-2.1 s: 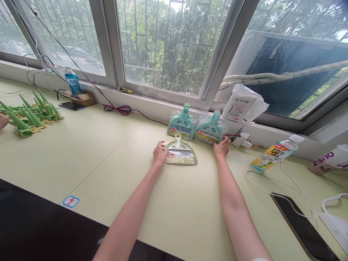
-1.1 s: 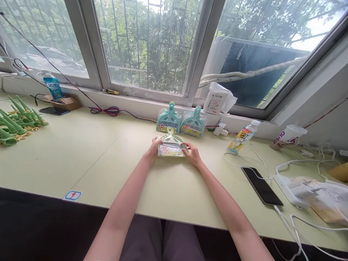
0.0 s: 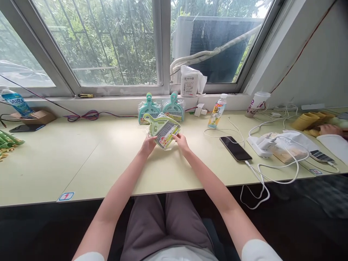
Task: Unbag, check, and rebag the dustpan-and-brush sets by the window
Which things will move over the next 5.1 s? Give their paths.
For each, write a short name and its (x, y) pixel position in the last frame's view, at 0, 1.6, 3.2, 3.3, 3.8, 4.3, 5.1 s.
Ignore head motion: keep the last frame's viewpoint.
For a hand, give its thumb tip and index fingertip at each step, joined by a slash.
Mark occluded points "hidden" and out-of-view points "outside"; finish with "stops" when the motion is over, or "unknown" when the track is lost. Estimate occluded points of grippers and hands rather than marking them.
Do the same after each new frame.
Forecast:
light green dustpan: (163, 130) (167, 132) (161, 140) (158, 141) (157, 144) (158, 144) (178, 147)
light green hand brush with grey bristles: (164, 130) (167, 132) (191, 134) (190, 136) (187, 146) (188, 148) (179, 148)
colourful paper label card: (170, 136) (173, 136) (214, 134) stops
clear plastic bag: (162, 131) (122, 136) stops
left hand: (157, 137)/(156, 129) (152, 129)/(154, 128) (152, 133)/(155, 134) (148, 135)/(150, 137) (147, 137)/(145, 139) (147, 138)/(146, 141) (165, 144)/(166, 141)
right hand: (172, 134)/(172, 134) (175, 133)/(176, 132) (191, 127)/(185, 131) (194, 127)/(190, 132) (185, 138)/(187, 139) (184, 141)/(187, 141) (171, 143)/(172, 142)

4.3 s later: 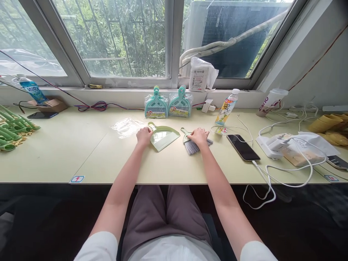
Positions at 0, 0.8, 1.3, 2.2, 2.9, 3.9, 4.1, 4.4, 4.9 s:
light green dustpan: (163, 137) (183, 141) (182, 141) (182, 147) (173, 136) (168, 135) (168, 134) stops
light green hand brush with grey bristles: (193, 144) (184, 143) (184, 143) (180, 147) (173, 136) (168, 136) (168, 135) (169, 131) (168, 132)
colourful paper label card: (221, 131) (221, 131) (221, 131) (221, 131) (219, 129) (167, 139) (168, 140) (172, 137) (172, 135)
left hand: (152, 131)/(151, 133) (170, 138)/(171, 135) (166, 137)/(171, 138) (177, 141)/(170, 126) (168, 132)/(169, 132) (166, 133)/(168, 130) (166, 136)/(167, 130) (164, 135)/(164, 129) (164, 133)/(164, 129)
right hand: (189, 136)/(192, 136) (176, 137)/(177, 136) (175, 138)/(176, 138) (178, 130)/(177, 126) (213, 130)/(213, 125) (176, 143)/(175, 142) (178, 139)/(177, 137) (182, 135)/(178, 129) (183, 135)/(184, 131)

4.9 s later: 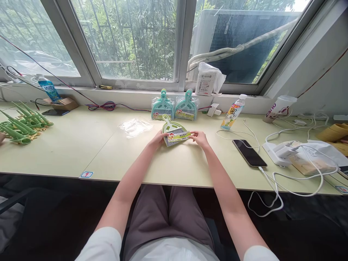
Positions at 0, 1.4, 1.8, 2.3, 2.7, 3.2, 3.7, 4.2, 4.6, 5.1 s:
light green dustpan: (174, 133) (176, 125) (180, 125) (182, 127) (178, 130) (178, 130) (179, 131) (181, 130) (181, 128) (180, 131)
light green hand brush with grey bristles: (175, 133) (177, 127) (181, 126) (183, 128) (179, 131) (179, 131) (179, 131) (181, 131) (181, 129) (180, 131)
colourful paper label card: (179, 136) (181, 131) (185, 129) (187, 131) (183, 134) (183, 133) (183, 133) (186, 132) (185, 130) (184, 133)
clear plastic bag: (136, 127) (136, 127) (136, 127) (143, 129) (144, 129) (150, 121) (162, 114) (152, 119) (153, 124) (152, 125)
left hand: (171, 134)/(171, 130) (174, 134)/(171, 125) (157, 123)/(159, 120) (154, 132)/(156, 132) (151, 136)/(155, 132) (152, 132)/(153, 121) (158, 133)/(165, 121) (150, 132)/(153, 121) (152, 134)/(155, 124) (153, 133)/(157, 123)
right hand: (189, 137)/(189, 134) (178, 135)/(180, 133) (182, 133)/(184, 131) (185, 135)/(186, 132) (182, 137)/(183, 134) (183, 137)/(183, 133) (182, 137)/(183, 133) (185, 136)/(185, 133) (185, 134)/(185, 130) (184, 137)/(183, 133)

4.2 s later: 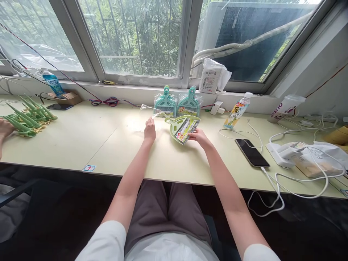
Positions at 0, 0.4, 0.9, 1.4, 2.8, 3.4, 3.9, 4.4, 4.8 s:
light green dustpan: (183, 128) (183, 125) (182, 128) (181, 126) (181, 121) (184, 119) (185, 117) (186, 119) (188, 116)
light green hand brush with grey bristles: (183, 128) (183, 126) (182, 129) (182, 126) (182, 123) (185, 121) (185, 118) (186, 120) (188, 118)
clear plastic bag: (154, 116) (155, 121) (154, 122) (165, 110) (171, 113) (173, 113) (187, 109) (187, 114) (189, 115)
left hand: (152, 128)/(155, 118) (153, 130)/(157, 121) (155, 129)/(159, 120) (160, 129)/(169, 119) (175, 126)/(178, 122) (179, 126)/(183, 125) (183, 129)/(187, 128) (183, 130)/(173, 120) (180, 130)/(173, 117)
right hand: (187, 134)/(187, 130) (187, 132)/(187, 128) (186, 134)/(185, 131) (185, 132)/(185, 129) (185, 130)/(185, 126) (187, 127)/(189, 125) (188, 127)/(191, 124) (188, 128)/(191, 125) (191, 125)/(192, 122)

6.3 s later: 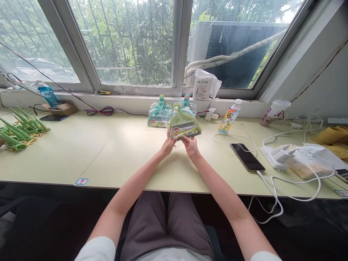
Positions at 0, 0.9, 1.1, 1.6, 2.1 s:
light green dustpan: (183, 124) (171, 126) (172, 131) (176, 136) (182, 130)
light green hand brush with grey bristles: (184, 125) (171, 127) (172, 132) (176, 136) (182, 130)
colourful paper label card: (185, 132) (173, 132) (173, 137) (176, 143) (181, 136)
clear plastic bag: (183, 123) (173, 129) (173, 132) (176, 136) (182, 130)
left hand: (179, 138)/(171, 128) (165, 133)/(164, 128) (163, 135)/(165, 132) (172, 143)/(173, 137) (173, 138)/(169, 133)
right hand: (183, 136)/(187, 133) (187, 136)/(187, 131) (185, 139)/(183, 132) (185, 137)/(188, 130) (190, 135)/(198, 127)

